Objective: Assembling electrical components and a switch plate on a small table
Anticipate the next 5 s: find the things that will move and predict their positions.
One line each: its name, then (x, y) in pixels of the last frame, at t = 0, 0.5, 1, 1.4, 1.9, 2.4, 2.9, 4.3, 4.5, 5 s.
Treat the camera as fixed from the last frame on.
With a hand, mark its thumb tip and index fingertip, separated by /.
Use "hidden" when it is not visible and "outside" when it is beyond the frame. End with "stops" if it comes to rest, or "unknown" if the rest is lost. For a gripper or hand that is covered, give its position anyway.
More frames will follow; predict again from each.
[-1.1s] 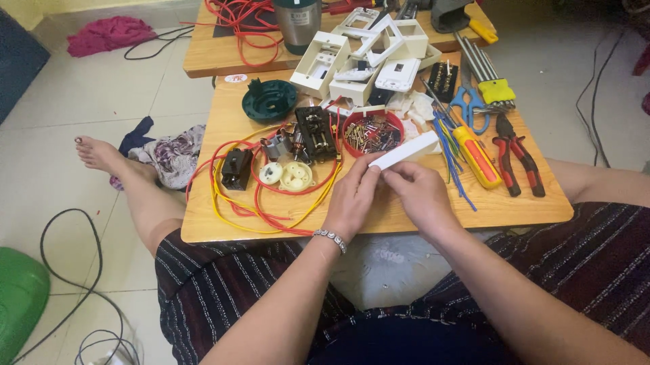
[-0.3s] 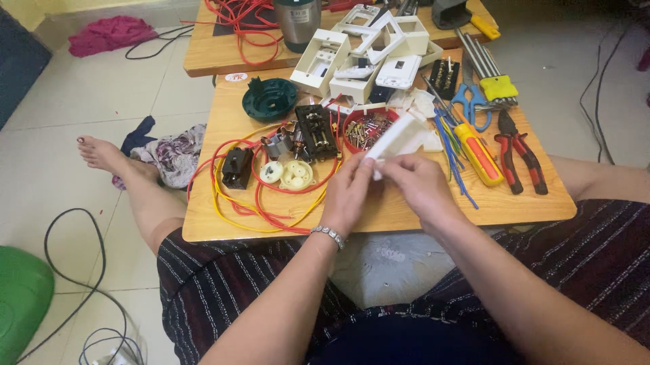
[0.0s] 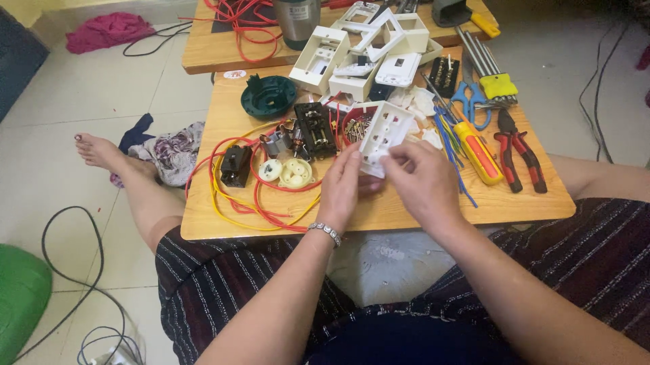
white plastic switch plate: (386, 138) (396, 138) (390, 136) (395, 138) (381, 146) (389, 145) (400, 176) (396, 175) (399, 170) (395, 174)
left hand: (365, 148)/(372, 142) (370, 161)/(377, 157) (371, 164)/(375, 157) (378, 166)/(382, 157) (368, 162)/(364, 138) (376, 170)/(376, 142) (389, 182)/(394, 157) (383, 179)/(390, 156) stops
right hand: (385, 163)/(390, 155) (371, 171)/(379, 167) (376, 164)/(382, 160) (381, 164)/(386, 159) (401, 149)/(402, 146) (381, 167)/(381, 153) (402, 160)/(408, 156) (397, 166)/(400, 162) (412, 162)/(413, 156) (401, 176)/(406, 165)

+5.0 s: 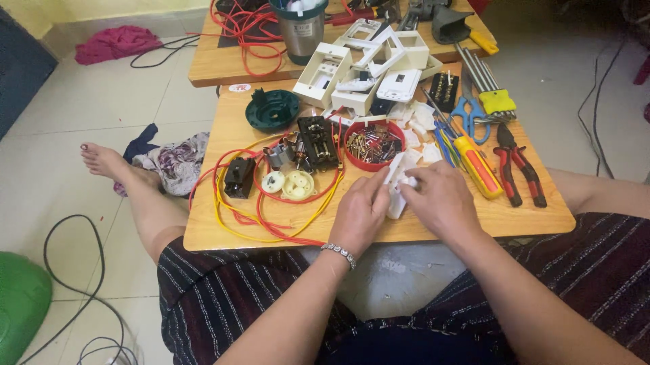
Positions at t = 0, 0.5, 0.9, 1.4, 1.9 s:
left hand: (384, 190)/(388, 168) (384, 190)/(389, 168) (383, 190)/(390, 168) (394, 195)/(388, 165) (400, 215)/(394, 174)
right hand: (403, 188)/(409, 177) (405, 185)/(408, 183) (418, 177)/(420, 179) (406, 189)/(407, 186) (413, 183)/(413, 188)

